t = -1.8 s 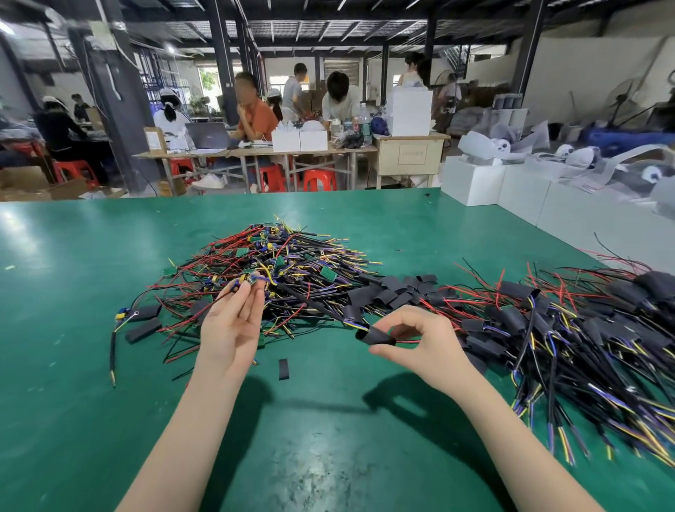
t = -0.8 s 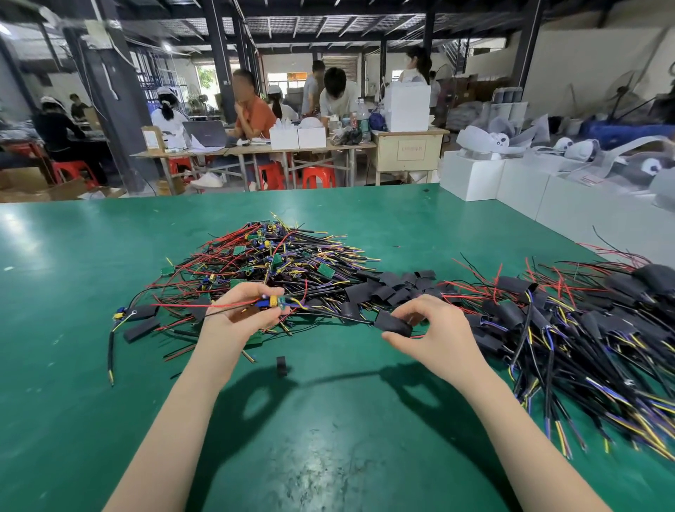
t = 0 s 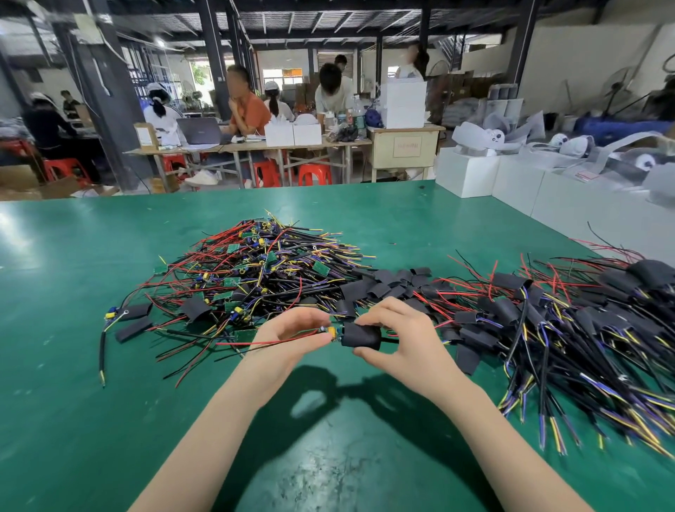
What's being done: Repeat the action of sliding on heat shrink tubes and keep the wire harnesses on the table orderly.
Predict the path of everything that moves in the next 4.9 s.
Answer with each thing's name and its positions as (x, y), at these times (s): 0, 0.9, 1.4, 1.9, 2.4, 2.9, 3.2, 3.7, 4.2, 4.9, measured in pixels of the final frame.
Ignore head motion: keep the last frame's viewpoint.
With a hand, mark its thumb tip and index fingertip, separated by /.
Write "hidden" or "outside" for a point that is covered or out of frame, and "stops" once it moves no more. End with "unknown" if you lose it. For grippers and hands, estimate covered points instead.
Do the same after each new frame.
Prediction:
wire harness with circuit board: (334, 333) (336, 339) (343, 343) (347, 331) (484, 264) (515, 295) (515, 295) hidden hidden hidden
black heat shrink tube: (361, 336) (355, 343) (351, 344) (353, 332) (484, 264) (515, 297) stops
wire harness with circuit board: hidden hidden hidden hidden hidden hidden (244, 316) (216, 262) (210, 274) (235, 284)
black heat shrink tube: hidden hidden hidden hidden hidden (345, 308) (345, 308) (346, 306) (355, 324) (356, 357)
left hand: (330, 341)/(329, 321) (329, 344)/(330, 331) (326, 348)/(327, 338) (323, 340)/(327, 331) (270, 327)/(272, 321) (254, 338)/(245, 327) (272, 308)/(268, 306) (199, 260)/(213, 256) (195, 269)/(206, 279) (218, 279)/(228, 288)
right hand: (358, 351)/(357, 325) (351, 357)/(348, 334) (347, 357)/(343, 334) (348, 340)/(348, 321) (482, 275)/(491, 254) (422, 297)/(429, 271) (378, 332)/(377, 310) (340, 310)/(338, 298) (357, 315)/(355, 312) (353, 367)/(350, 346)

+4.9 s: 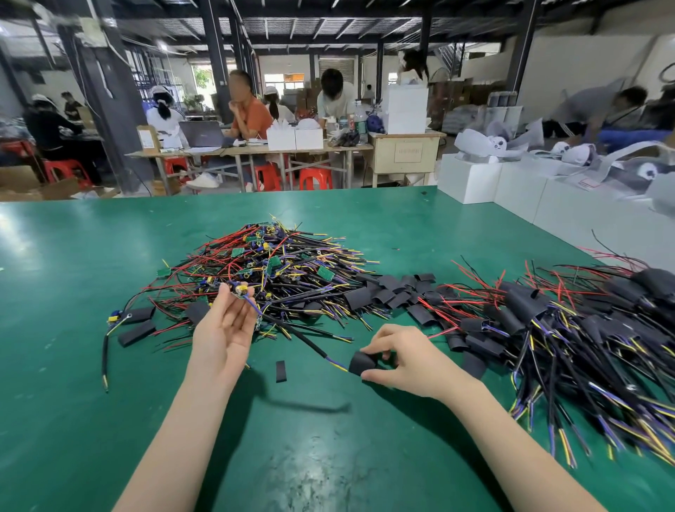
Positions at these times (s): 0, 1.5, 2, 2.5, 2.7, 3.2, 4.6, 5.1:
wire harness with circuit board: (242, 289) (236, 295) (220, 294) (229, 296) (233, 297) (249, 298) (339, 333) (341, 335)
black heat shrink tube: (363, 364) (371, 372) (371, 350) (360, 350) (358, 348) (358, 348) (363, 343) (366, 338)
left hand: (225, 284)/(235, 293) (220, 291)/(233, 297) (205, 291)/(218, 297) (214, 292)/(231, 299) (218, 294)/(234, 298) (235, 294)/(251, 299) (334, 343)/(329, 326) (339, 342)/(335, 332)
right hand: (360, 374)/(356, 352) (363, 380)/(373, 371) (373, 363)/(368, 352) (362, 363)/(355, 350) (359, 360)/(353, 347) (356, 359)/(352, 349) (359, 350)/(357, 341) (362, 347)/(359, 332)

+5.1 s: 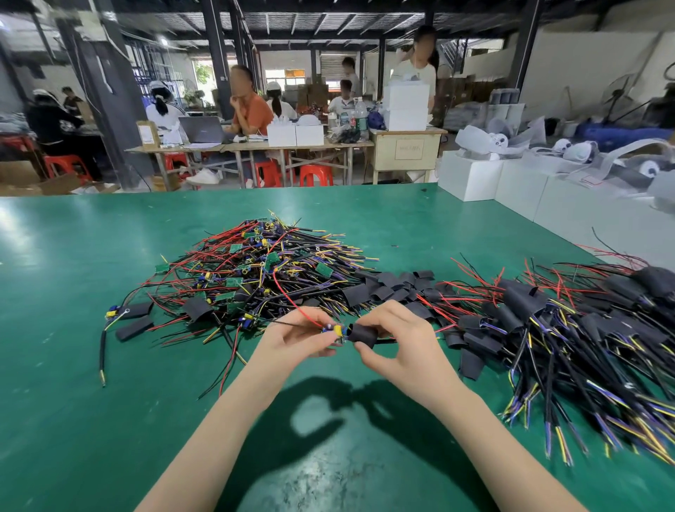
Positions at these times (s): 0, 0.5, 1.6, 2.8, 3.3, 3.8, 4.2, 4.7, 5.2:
wire harness with circuit board: (339, 331) (335, 340) (336, 351) (345, 346) (348, 352) (347, 350) (374, 298) (541, 293) (545, 299)
black heat shrink tube: (363, 335) (354, 342) (352, 353) (357, 348) (354, 353) (350, 351) (378, 300) (541, 293) (547, 299)
left hand: (336, 338)/(332, 328) (328, 334)/(334, 330) (331, 356)/(335, 341) (333, 354)/(328, 340) (333, 357)/(330, 347) (336, 356)/(334, 343) (304, 326)/(312, 323) (240, 333)/(229, 319) (247, 332)/(247, 312)
right hand: (359, 343)/(356, 328) (350, 355)/(347, 332) (348, 367)/(342, 345) (348, 365)/(345, 340) (349, 365)/(341, 345) (344, 361)/(336, 339) (372, 303)/(373, 282) (525, 288)/(548, 275) (365, 320)/(356, 296)

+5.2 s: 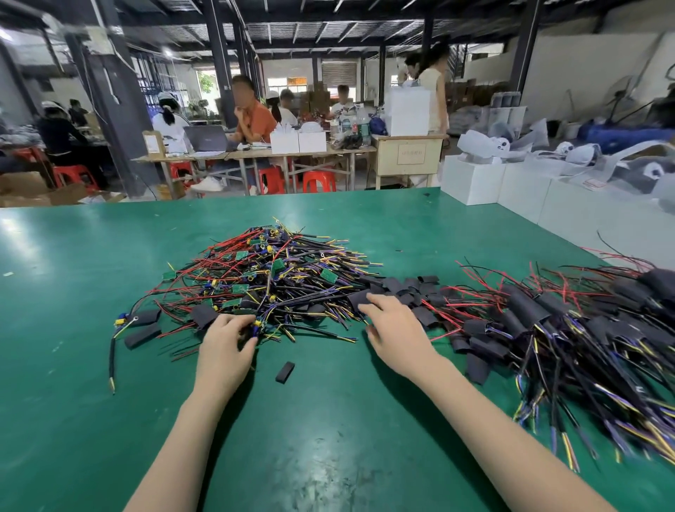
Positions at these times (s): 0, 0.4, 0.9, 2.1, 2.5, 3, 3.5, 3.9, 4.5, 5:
wire harness with circuit board: (255, 327) (260, 329) (250, 330) (274, 344) (265, 344) (296, 347) (331, 338) (335, 344) stops
black heat shrink tube: (360, 300) (359, 304) (358, 303) (397, 319) (397, 315) (364, 345) (362, 337) (358, 346) (358, 342) (356, 340)
left hand: (254, 338)/(253, 319) (269, 334)/(262, 317) (255, 326)/(255, 323) (299, 320)/(308, 333) (290, 320)/(298, 334) (319, 343)/(329, 356) (325, 346)/(329, 338) (332, 350)/(326, 341) (327, 342)/(324, 335) (328, 345)/(326, 337)
right hand: (370, 325)/(361, 301) (372, 307)/(366, 299) (374, 304)/(367, 295) (395, 331)/(395, 309) (395, 329)/(393, 306) (371, 365)/(364, 338) (366, 354)/(361, 324) (362, 361)/(356, 337) (358, 353)/(353, 329) (361, 355)/(354, 328)

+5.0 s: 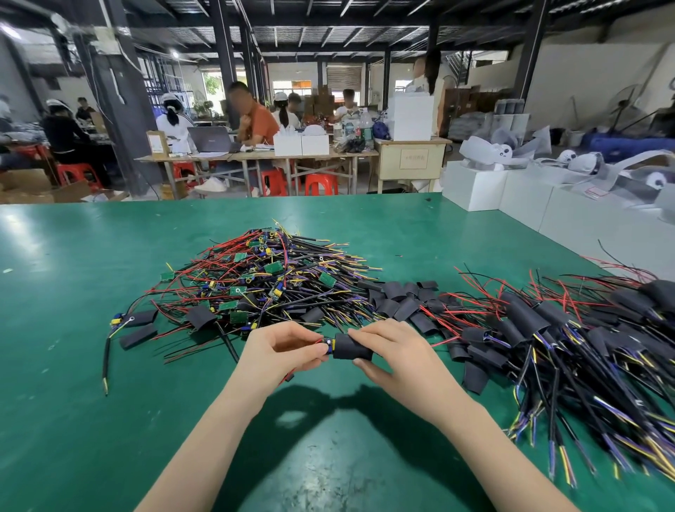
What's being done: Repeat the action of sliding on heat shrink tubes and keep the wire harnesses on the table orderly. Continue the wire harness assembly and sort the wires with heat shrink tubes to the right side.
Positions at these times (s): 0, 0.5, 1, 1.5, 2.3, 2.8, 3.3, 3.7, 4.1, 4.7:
wire harness with circuit board: (333, 345) (337, 350) (350, 332) (533, 300) (532, 300) (532, 300) hidden hidden hidden hidden
black heat shrink tube: (352, 346) (343, 350) (351, 333) (531, 299) stops
wire harness with circuit board: hidden hidden hidden hidden (285, 320) (280, 328) (288, 333) (275, 316) (261, 307) (231, 289)
black heat shrink tube: hidden hidden hidden hidden hidden hidden (387, 326) (384, 327) (384, 326) (353, 351)
left hand: (324, 350)/(322, 342) (323, 351)/(323, 342) (314, 335)/(319, 311) (275, 345)/(267, 327) (263, 358)/(261, 342) (262, 348)/(271, 331) (290, 335)/(294, 326) (279, 321)/(274, 313) (258, 304)/(270, 296) (223, 284)/(233, 274)
right hand: (357, 361)/(351, 334) (352, 360)/(343, 335) (354, 344)/(351, 319) (530, 307)/(554, 292) (398, 322)/(394, 308) (389, 328)/(397, 323) (388, 330)/(400, 327) (385, 334)/(404, 333) (388, 336)/(399, 330) (363, 364)/(351, 351)

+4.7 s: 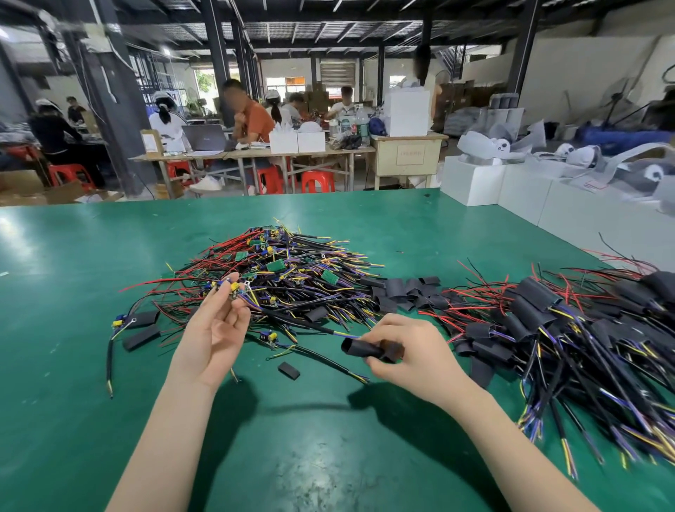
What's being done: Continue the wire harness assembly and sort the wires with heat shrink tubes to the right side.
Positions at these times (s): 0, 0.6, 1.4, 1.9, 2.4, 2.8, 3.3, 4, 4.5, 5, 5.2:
wire harness with circuit board: (236, 288) (259, 296) (334, 333) (338, 339) (348, 347) (351, 342) (378, 321) (554, 288) stops
black heat shrink tube: (361, 348) (365, 347) (361, 340) (361, 343) (357, 351) (358, 345) (380, 322) (554, 288) stops
black heat shrink tube: (391, 350) (390, 353) (389, 352) (391, 353) (386, 358) (387, 353) (385, 352) (387, 346) (391, 362) stops
wire harness with circuit board: hidden hidden hidden hidden hidden hidden hidden hidden (239, 328) (216, 274) (223, 279)
left hand: (228, 284)/(237, 273) (255, 295)/(261, 282) (331, 333)/(329, 323) (330, 337)/(333, 324) (334, 345)/(332, 334) (334, 344)/(331, 334) (319, 338)/(327, 324) (248, 337)/(240, 302) (246, 337)/(240, 321) (226, 280)/(224, 271) (215, 273)/(227, 271)
right hand: (370, 361)/(358, 348) (373, 362)/(369, 346) (370, 351)/(363, 328) (366, 358)/(359, 332) (361, 363)/(352, 344) (360, 358)/(357, 339) (383, 333)/(379, 316) (416, 319)/(410, 291) (378, 366)/(384, 349) (388, 373)/(394, 363) (396, 366)/(400, 362)

